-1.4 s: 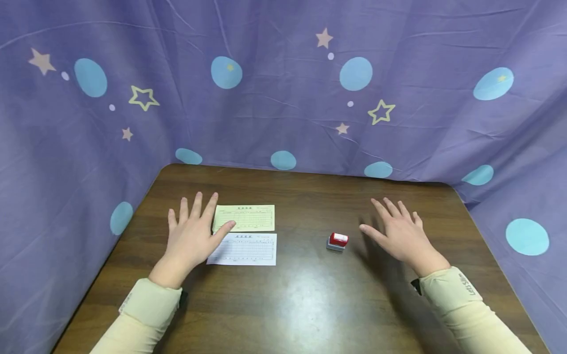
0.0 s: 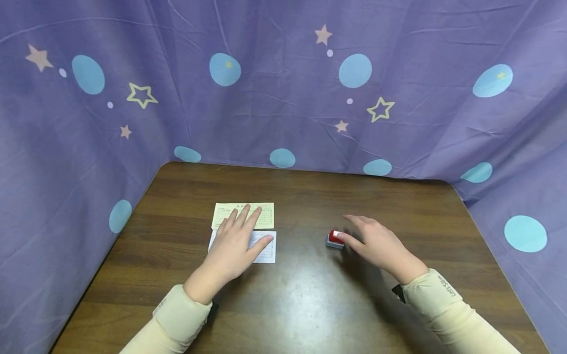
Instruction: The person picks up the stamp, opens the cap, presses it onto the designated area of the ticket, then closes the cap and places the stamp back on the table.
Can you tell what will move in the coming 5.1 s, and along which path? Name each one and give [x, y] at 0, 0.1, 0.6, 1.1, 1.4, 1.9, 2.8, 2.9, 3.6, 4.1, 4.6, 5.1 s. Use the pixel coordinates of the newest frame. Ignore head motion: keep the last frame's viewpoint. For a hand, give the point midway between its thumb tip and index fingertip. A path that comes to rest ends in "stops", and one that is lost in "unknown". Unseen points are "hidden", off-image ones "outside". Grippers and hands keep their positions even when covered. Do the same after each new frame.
gray stamp cap: [334, 246] [334, 246] [334, 246] [334, 246] [334, 246] [334, 246] [334, 246] [334, 246] [334, 246] [331, 245] [327, 246] [315, 240]
left hand: [260, 222] [261, 223] [270, 229] [275, 232] [278, 234] [282, 237] [286, 243] [287, 244] [291, 245] [291, 245] [292, 249] [294, 249]
right hand: [334, 225] [333, 226] [332, 229] [332, 233] [332, 234] [332, 236] [331, 241] [331, 241] [331, 240] [331, 240] [330, 242] [322, 246]

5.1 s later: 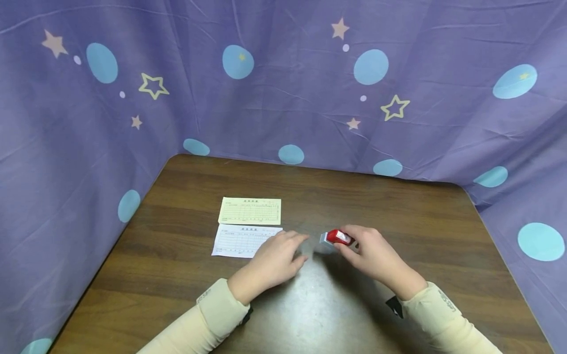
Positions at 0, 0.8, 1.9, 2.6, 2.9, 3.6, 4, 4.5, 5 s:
red stamp: [336, 237] [329, 244] [329, 247] [329, 248] [329, 249] [334, 245] [339, 243] [344, 239] [346, 237]
gray stamp cap: [322, 239] [314, 246] [313, 250] [313, 251] [313, 251] [311, 251] [316, 250] [321, 249] [323, 250]
left hand: [302, 247] [310, 250] [309, 254] [308, 253] [307, 254] [306, 253] [309, 250] [314, 249] [317, 249]
right hand: [331, 244] [322, 249] [320, 252] [319, 252] [319, 253] [326, 249] [331, 247] [337, 244] [339, 242]

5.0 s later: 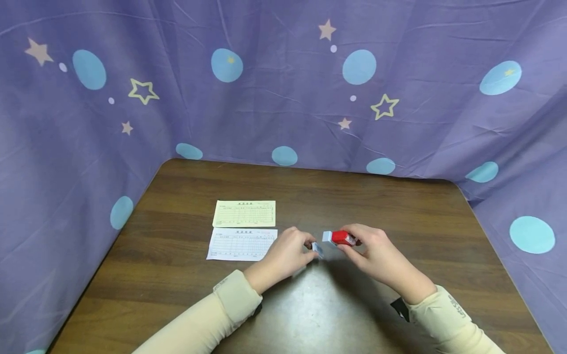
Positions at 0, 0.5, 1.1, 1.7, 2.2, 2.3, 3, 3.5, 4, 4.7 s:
left hand: [311, 249] [313, 254] [312, 256] [310, 257] [305, 258] [305, 258] [305, 260] [301, 261] [287, 255] [242, 259]

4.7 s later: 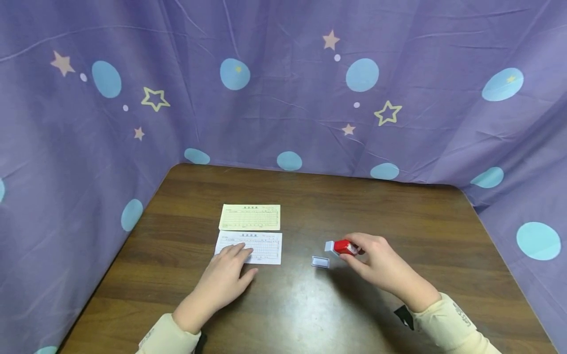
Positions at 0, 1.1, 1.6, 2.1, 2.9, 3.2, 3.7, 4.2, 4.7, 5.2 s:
red stamp: [342, 247] [342, 246] [339, 249] [326, 257] [313, 264] [309, 264] [308, 264] stops
white paper ticket: [249, 248] [252, 251] [269, 264] [278, 271] [282, 270] stops
left hand: [247, 261] [243, 272] [260, 289] [268, 298] [267, 296] stops
right hand: [333, 253] [334, 250] [330, 256] [318, 262] [305, 265] [301, 267] [301, 265] [299, 267] stops

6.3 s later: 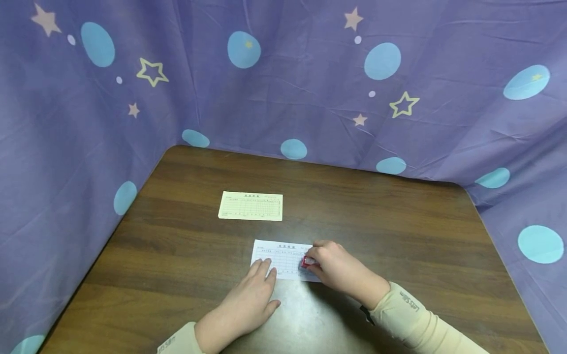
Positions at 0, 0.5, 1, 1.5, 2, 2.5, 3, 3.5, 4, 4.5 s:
red stamp: [308, 263] [327, 245] [340, 241] [343, 240] [344, 239] [345, 239] [349, 240] [364, 241] [381, 242] [386, 239]
white paper ticket: [286, 261] [285, 260] [287, 259] [292, 257] [286, 258] [276, 253] [290, 229] [324, 217] [353, 214] [366, 213]
left hand: [271, 286] [268, 285] [268, 285] [273, 283] [268, 284] [258, 276] [273, 251] [301, 235] [329, 234] [343, 232]
right hand: [300, 266] [319, 249] [334, 243] [337, 242] [338, 242] [339, 243] [343, 242] [358, 243] [375, 244] [381, 241]

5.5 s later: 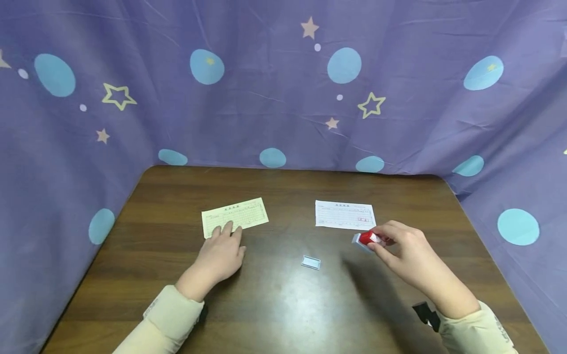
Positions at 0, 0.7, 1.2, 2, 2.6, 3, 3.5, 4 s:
red stamp: [368, 238] [361, 240] [355, 241] [334, 262] [325, 263] [306, 262] [289, 263] [285, 262]
yellow paper ticket: [235, 217] [234, 217] [240, 232] [255, 270] [265, 272] [264, 267] stops
left hand: [237, 236] [230, 241] [232, 260] [246, 307] [252, 305] [250, 298] [249, 295] [249, 293]
right hand: [363, 241] [357, 242] [351, 244] [329, 263] [318, 266] [298, 262] [280, 263] [279, 263]

